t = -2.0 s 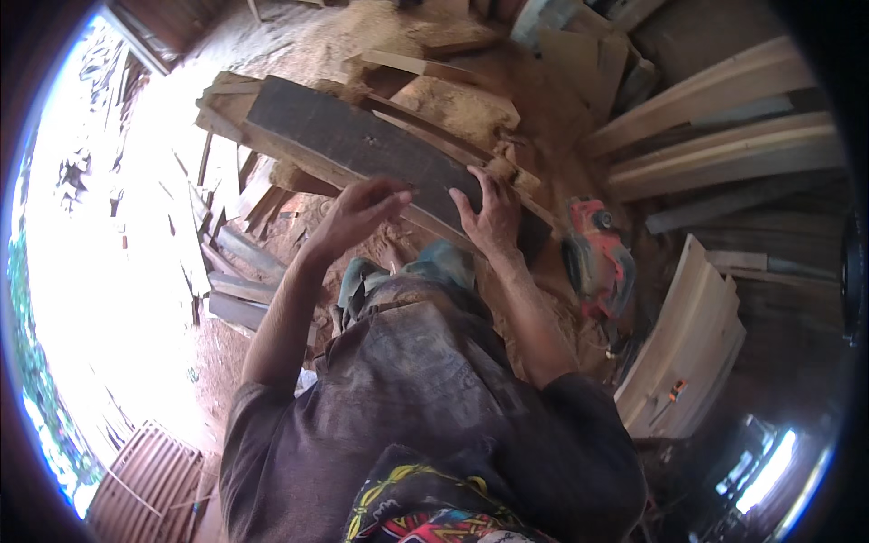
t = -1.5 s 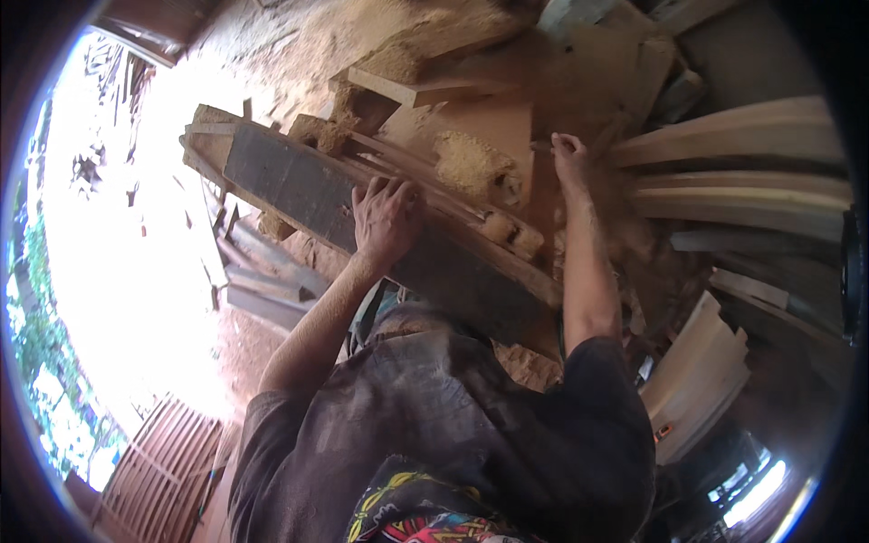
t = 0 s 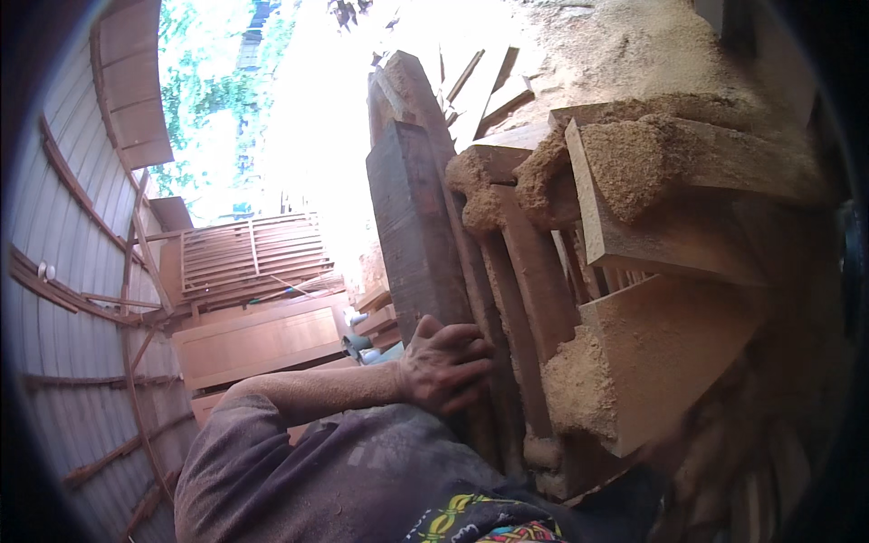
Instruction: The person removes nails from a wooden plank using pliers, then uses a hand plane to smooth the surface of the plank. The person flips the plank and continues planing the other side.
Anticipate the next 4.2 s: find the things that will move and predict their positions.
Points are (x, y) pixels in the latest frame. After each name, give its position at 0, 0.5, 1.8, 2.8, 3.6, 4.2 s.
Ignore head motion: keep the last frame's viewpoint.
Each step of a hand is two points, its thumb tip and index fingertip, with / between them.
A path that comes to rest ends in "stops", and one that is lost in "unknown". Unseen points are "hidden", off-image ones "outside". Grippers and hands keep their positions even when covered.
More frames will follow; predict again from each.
red-handled pliers: hidden hidden (446, 486) (453, 482) (463, 496) (464, 541)
left hand: (476, 389)/(490, 366) (499, 392)/(505, 373) (454, 514)/(444, 525) (449, 516)/(467, 503) (450, 431)/(451, 404) (453, 337)/(440, 265)
right hand: (706, 393)/(708, 393) (754, 356)/(753, 350) outside/(437, 534) (435, 514)/(460, 496) (456, 519)/(486, 503) outside

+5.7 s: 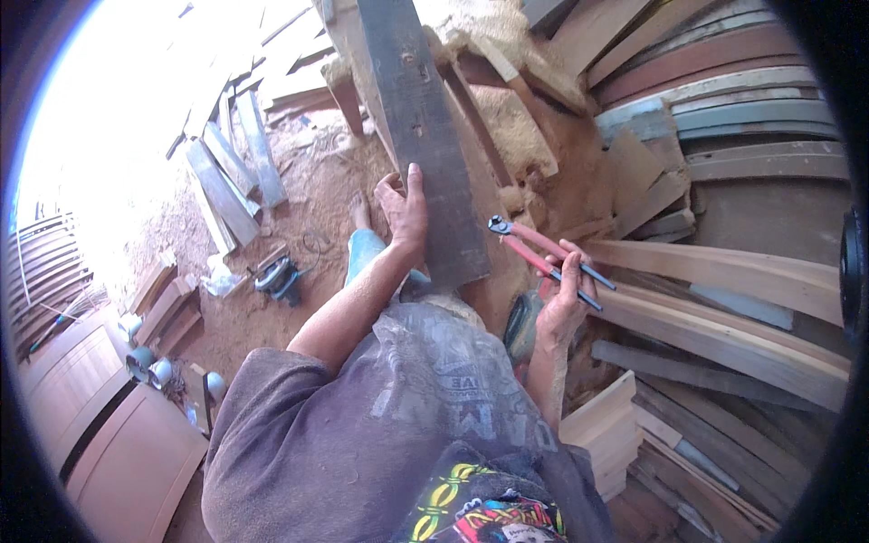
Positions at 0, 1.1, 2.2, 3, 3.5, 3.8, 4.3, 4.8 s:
dark wooden plank: (422, 133) (410, 89) stops
red-handled pliers: (546, 255) (510, 112) (475, 62) (463, 46) (463, 38) (489, 69) (494, 62) (480, 48)
left hand: (412, 168)/(396, 180) (514, 122)/(514, 75) (499, 72)/(481, 58) (483, 59)/(465, 47) (477, 42)/(464, 36) (485, 85)/(483, 66) (515, 77)/(503, 46) (499, 59)/(480, 44)
right hand: (578, 251)/(561, 242) (563, 101)/(554, 93) outside/(520, 16) outside/(488, 17) outside (520, 28)/(515, 32) (546, 25)/(526, 25) outside/(510, 4)

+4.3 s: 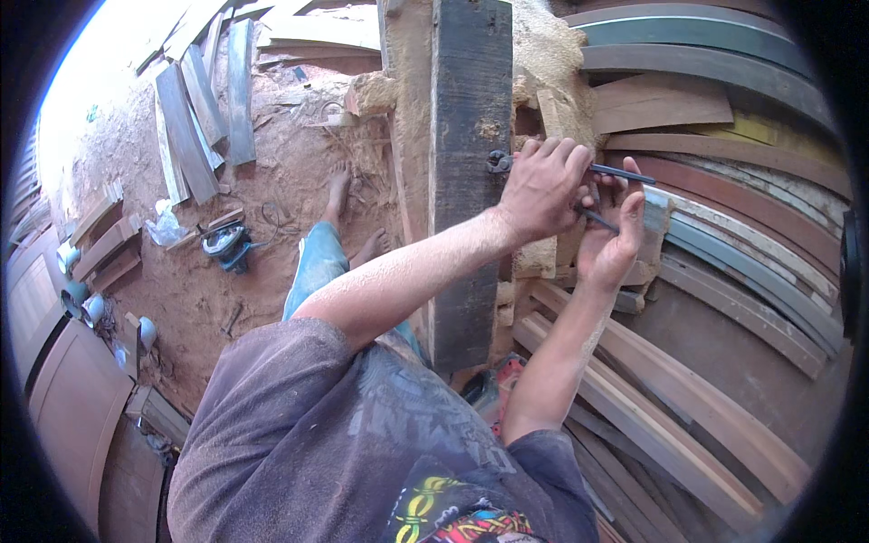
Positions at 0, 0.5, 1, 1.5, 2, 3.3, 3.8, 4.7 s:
red-handled pliers: (565, 178) (563, 163) (552, 150) (556, 125) (552, 109) (564, 171) (561, 158) (563, 139)
left hand: (573, 196)/(582, 161) (568, 168)/(560, 144) (562, 164)/(548, 137) (572, 140)/(554, 105) (566, 121)/(555, 90) (580, 191)/(586, 144) (577, 176)/(561, 145) (578, 150)/(565, 116)
right hand: (647, 198)/(623, 162) (663, 132)/(630, 146) (643, 101)/(614, 123) (625, 64)/(602, 89) (599, 35)/(589, 64) (631, 182)/(629, 151) (662, 119)/(619, 139) (630, 78)/(604, 109)

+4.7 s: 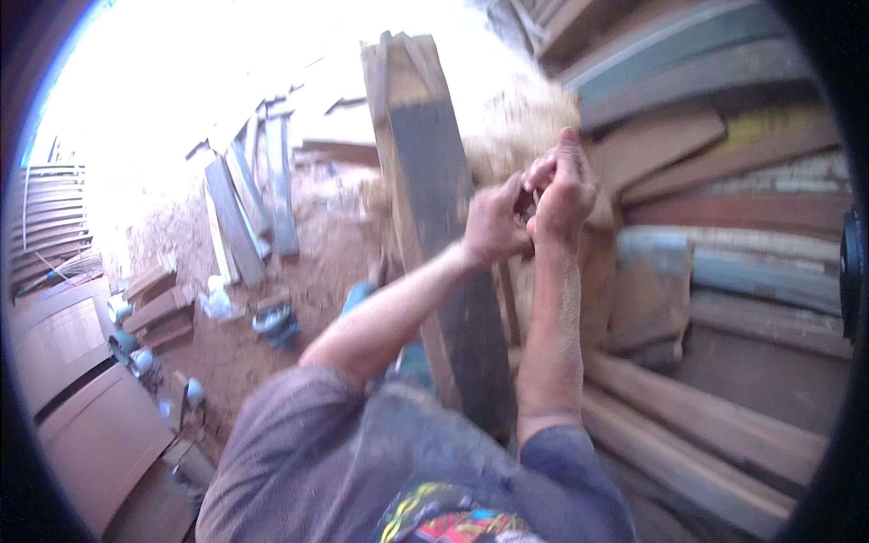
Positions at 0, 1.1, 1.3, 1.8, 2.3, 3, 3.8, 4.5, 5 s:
red-handled pliers: (527, 206) (565, 245) (573, 265) (523, 240) (529, 239) (523, 196) (512, 200) (511, 167) (533, 260)
left hand: (549, 213)/(533, 184) (511, 371)/(520, 339) (501, 380)/(512, 351) (493, 367)/(504, 346) (550, 265)/(539, 186) (547, 204)/(520, 183) (536, 205)/(517, 171) (538, 180)/(518, 157) (485, 329)/(515, 290)
right hand: (566, 130)/(549, 167) (634, 239)/(641, 212) (645, 257)/(651, 227) (591, 226)/(595, 191) (609, 211)/(597, 186) (565, 121)/(553, 153) (542, 121)/(528, 154) (530, 95)/(520, 119) (598, 261)/(601, 240)

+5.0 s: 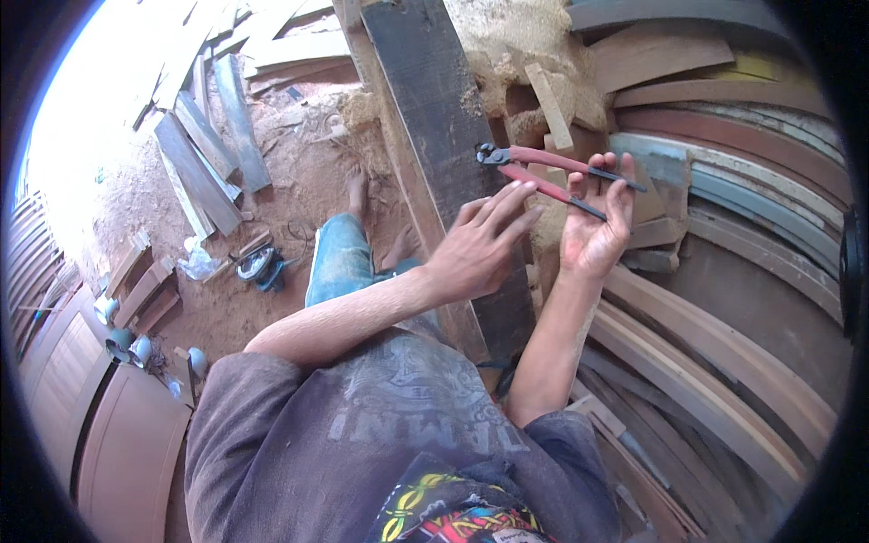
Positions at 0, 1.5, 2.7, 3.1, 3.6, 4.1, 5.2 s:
red-handled pliers: (553, 174) (571, 194) (527, 93) (517, 82) (545, 128) (577, 176) (555, 177)
left hand: (502, 249)/(535, 207) (477, 285)/(513, 274) (547, 102)/(514, 63) (537, 93)/(507, 67) (544, 143)/(539, 98) (568, 247)/(591, 190) (575, 195)/(580, 136)
right hand: (627, 182)/(626, 156) (660, 211)/(643, 161) (557, 1)/(538, 22) (545, 28)/(541, 64) (611, 87)/(581, 88) (676, 188)/(658, 147) (622, 160)/(634, 144)

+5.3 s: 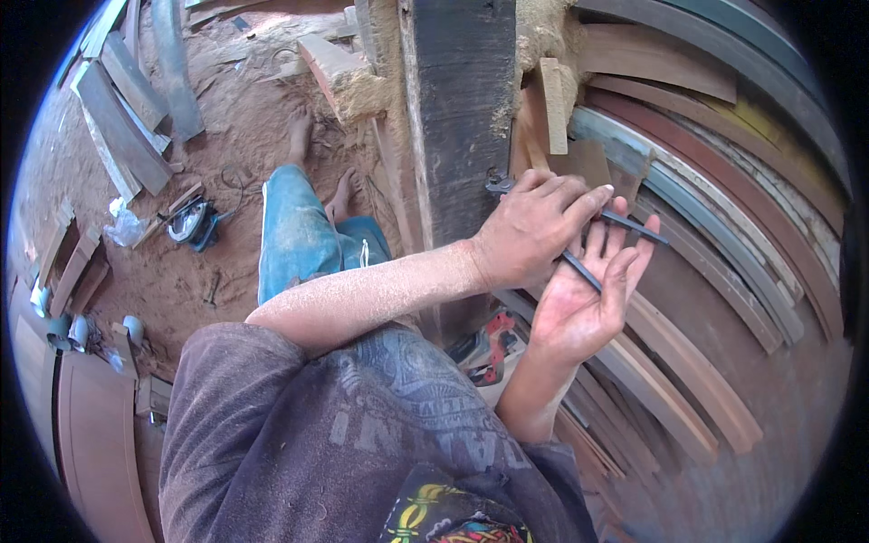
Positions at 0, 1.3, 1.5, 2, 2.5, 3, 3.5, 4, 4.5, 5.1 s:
red-handled pliers: (570, 221) (531, 235) (527, 231) (518, 240) (546, 232) (553, 224) (526, 226) (532, 222) (529, 229) (527, 240)
left hand: (577, 236)/(601, 192) (549, 256)/(557, 243) (543, 255)/(549, 245) (526, 268)/(541, 255) (560, 250)/(592, 215) (569, 234)/(577, 210) (543, 251)/(556, 232) (541, 247)/(553, 233) (537, 242)/(554, 222) (524, 270)/(571, 236)
right hand: (640, 254)/(644, 215) (562, 291)/(572, 268) (551, 291)/(569, 258) (540, 286)/(543, 277) (602, 239)/(599, 231) (597, 241)/(604, 230) (569, 256)/(574, 239) (561, 270)/(569, 248) (550, 250)/(567, 238) (561, 275)/(579, 242)

